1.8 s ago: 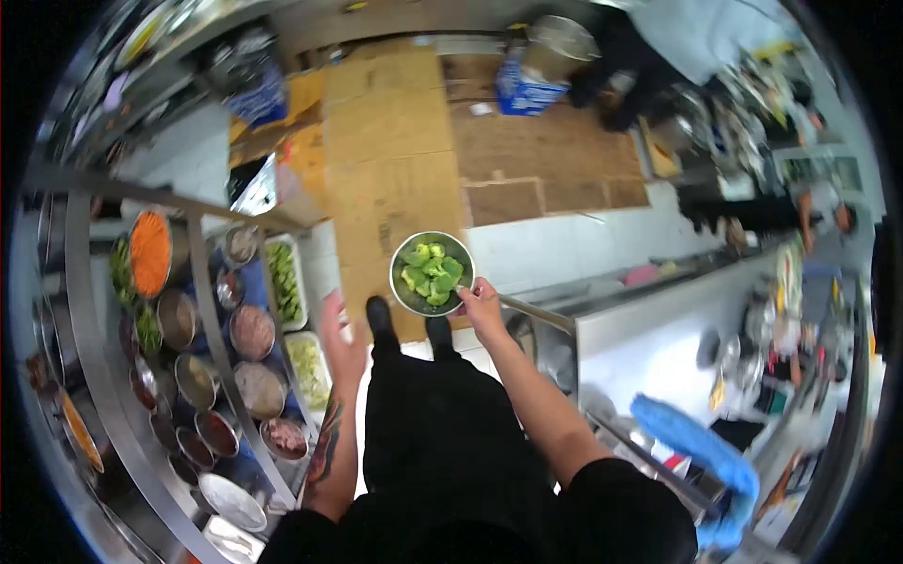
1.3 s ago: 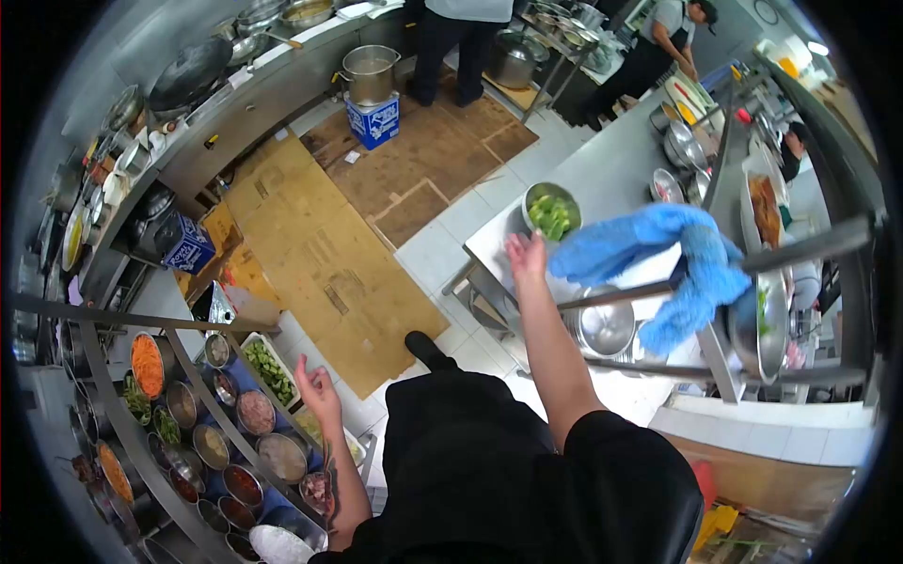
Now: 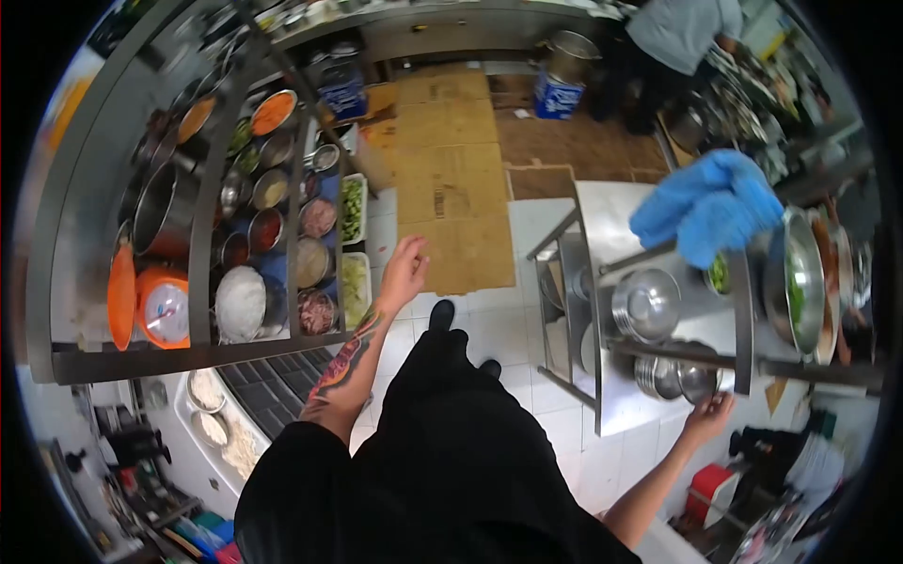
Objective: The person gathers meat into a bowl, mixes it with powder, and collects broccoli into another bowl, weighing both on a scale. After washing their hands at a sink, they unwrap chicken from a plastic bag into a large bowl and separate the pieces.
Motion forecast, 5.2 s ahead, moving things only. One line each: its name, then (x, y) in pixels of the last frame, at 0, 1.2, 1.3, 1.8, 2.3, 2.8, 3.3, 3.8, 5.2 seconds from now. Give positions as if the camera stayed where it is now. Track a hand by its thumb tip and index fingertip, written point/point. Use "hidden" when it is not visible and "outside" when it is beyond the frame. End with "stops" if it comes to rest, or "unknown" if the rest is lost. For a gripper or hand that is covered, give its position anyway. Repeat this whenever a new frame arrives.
small steel bowl: (698, 378) (370, 136) (354, 137) (348, 138) (506, 220) (704, 413) (737, 337) stops
left hand: (425, 256)/(428, 237) (269, 137)/(265, 137) (274, 152)/(271, 152) (306, 130)/(307, 125) (449, 166)/(455, 161) (451, 268)/(454, 262) (381, 380)/(380, 369) (213, 481)/(209, 478) (270, 450)/(281, 438)
right hand: (710, 391)/(717, 390) (412, 155)/(417, 152) (392, 154)/(400, 151) (376, 156)/(386, 154) (529, 269)/(540, 270) (687, 429)/(686, 432) (670, 417)/(667, 411) (583, 452)/(582, 459) (585, 523)/(583, 519)

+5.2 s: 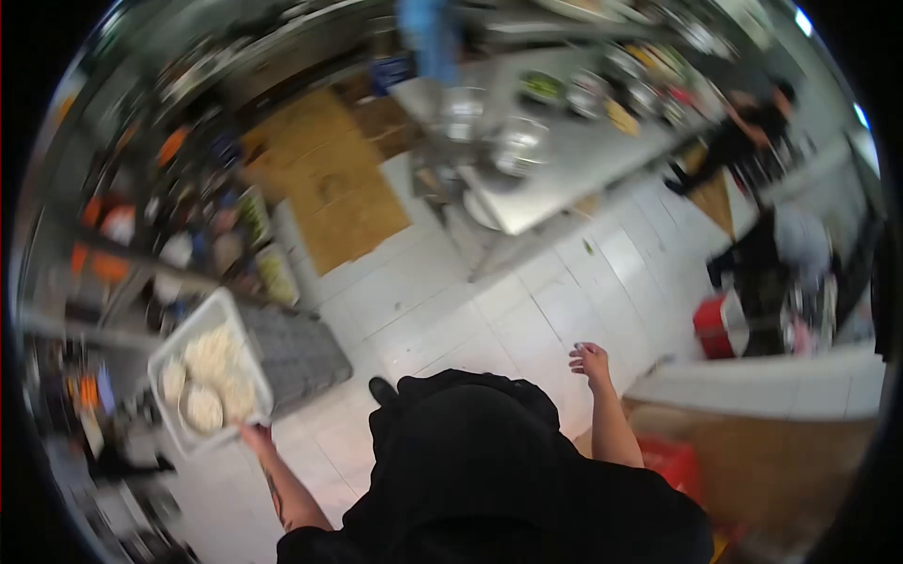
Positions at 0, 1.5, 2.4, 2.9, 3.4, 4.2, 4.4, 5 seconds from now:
left hand: (234, 415)/(246, 408) (678, 245)/(670, 242) (798, 313)/(794, 316) (776, 410)/(774, 411) (770, 411)/(768, 415) (754, 415)/(754, 424) (757, 416)/(757, 424) (771, 426)/(772, 430)
right hand: (579, 343)/(577, 344) (749, 346)/(751, 344) (783, 373)/(781, 370) (748, 426)/(750, 423) (749, 428)/(751, 428) (750, 425)/(746, 423) (752, 423)/(751, 421) (750, 432)/(750, 428)

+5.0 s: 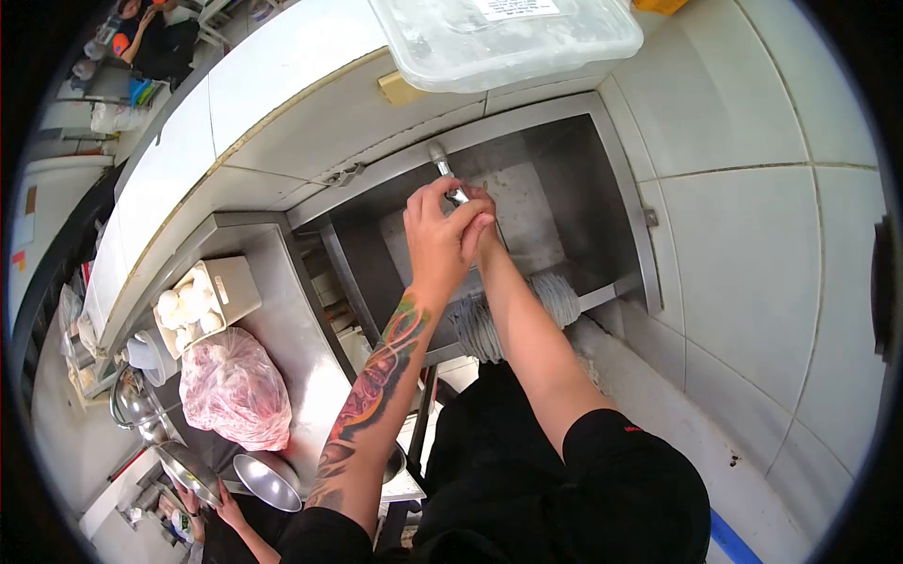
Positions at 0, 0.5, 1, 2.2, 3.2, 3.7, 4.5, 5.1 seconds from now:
left hand: (484, 213)/(485, 196) (467, 211)/(469, 212) (459, 221)/(466, 220) (449, 194)/(465, 192) (493, 218)/(504, 227) (570, 326)/(577, 328) (428, 247)/(423, 234) (456, 257)/(458, 253)
right hand: (463, 180)/(463, 195) (489, 204)/(479, 205) (479, 208)/(474, 195) (452, 199)/(451, 202) (454, 178)/(449, 179) (441, 244)/(443, 242) (455, 188)/(451, 189) (421, 267)/(410, 259)

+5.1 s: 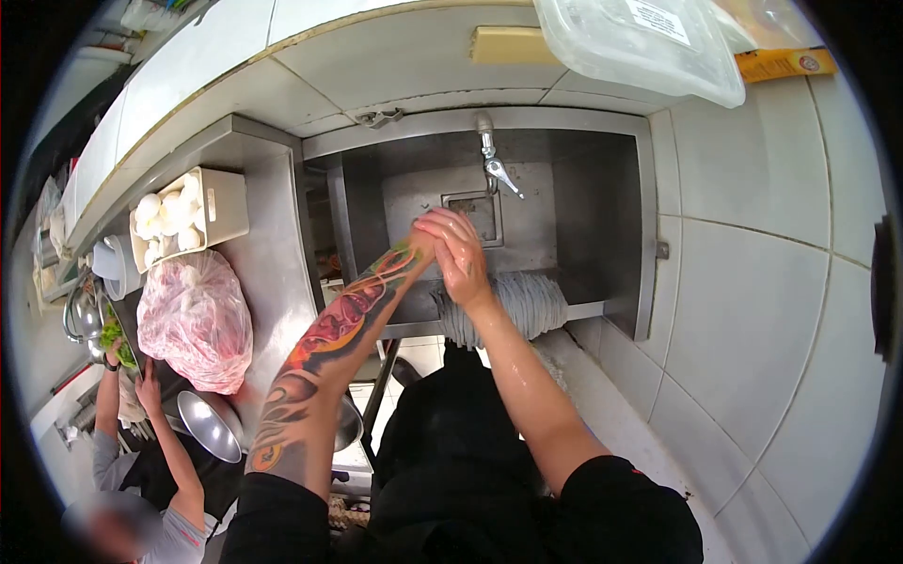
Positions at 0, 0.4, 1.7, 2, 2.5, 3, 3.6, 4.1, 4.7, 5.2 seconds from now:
chrome faucet lever: (501, 175) (501, 175) (501, 175) (501, 175) (501, 175) (501, 175) (512, 165) (482, 187) hidden hidden
left hand: (462, 234)/(463, 230) (452, 230)/(461, 217) (435, 251)/(436, 239) (446, 240)/(454, 214) (438, 249)/(437, 226) (455, 204)/(458, 200) (474, 232)/(471, 218) (379, 338)/(376, 302) (358, 540)/(346, 536) (468, 541)/(463, 540)
right hand: (439, 233)/(428, 221) (431, 204)/(440, 207) (495, 166)/(486, 176) (433, 225)/(416, 226) (476, 185)/(471, 185) (444, 198)/(428, 193) (507, 184)/(501, 180) (462, 236)/(480, 206) (416, 403)/(416, 393) (369, 477)/(371, 473)

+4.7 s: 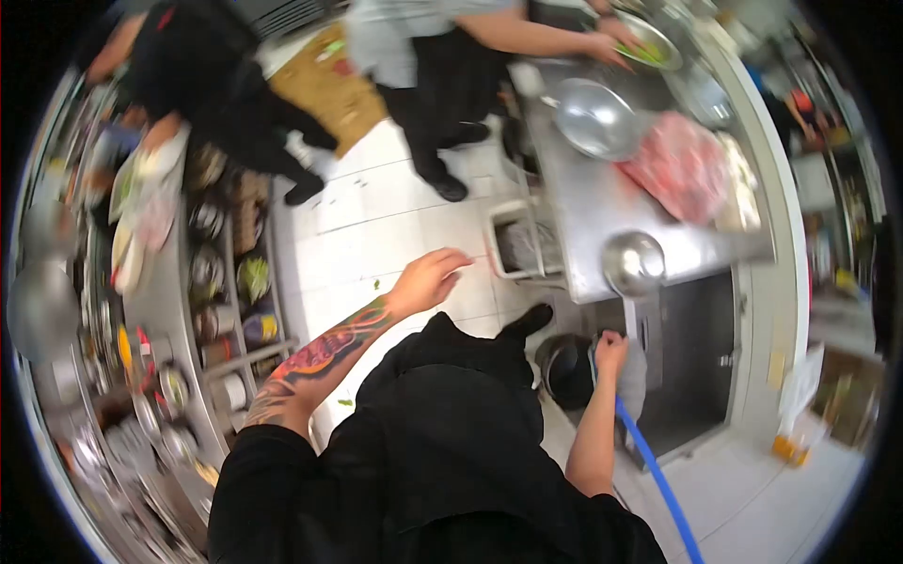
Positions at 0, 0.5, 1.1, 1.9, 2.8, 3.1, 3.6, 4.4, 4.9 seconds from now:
plastic bag of raw chicken: hidden hidden hidden outside outside outside outside outside (504, 3)
left hand: (456, 273)/(470, 258) (314, 396)/(306, 387) (308, 355)/(309, 350) (244, 229)/(246, 225) (282, 57)/(287, 59) outside outside outside outside
right hand: (604, 333)/(606, 331) (460, 272)/(459, 272) (345, 144)/(342, 148) (396, 44)/(399, 53) outside outside outside outside outside

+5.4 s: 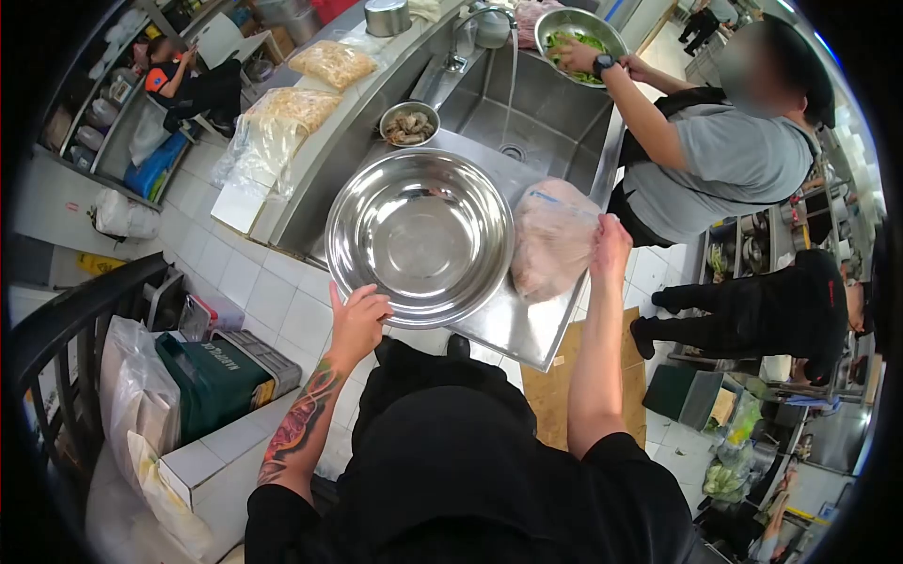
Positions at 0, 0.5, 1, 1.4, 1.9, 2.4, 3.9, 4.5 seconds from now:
plastic bag of raw chicken: (553, 240) (535, 252) (419, 242) (439, 231) (432, 227) (412, 235) (427, 243) (422, 241)
left hand: (380, 314)/(388, 313) (381, 302)/(378, 250) (384, 229)/(379, 219) (403, 202)/(406, 202) (397, 199)/(404, 208) (393, 204)/(398, 215) (436, 175)/(439, 180) (391, 257)/(416, 233)
right hand: (606, 213)/(603, 219) (596, 144)/(602, 162) (417, 190)/(424, 202) (414, 237)/(431, 219) (400, 235)/(416, 223) (443, 230)/(447, 215) (480, 224)/(485, 211) (454, 278)/(453, 272)

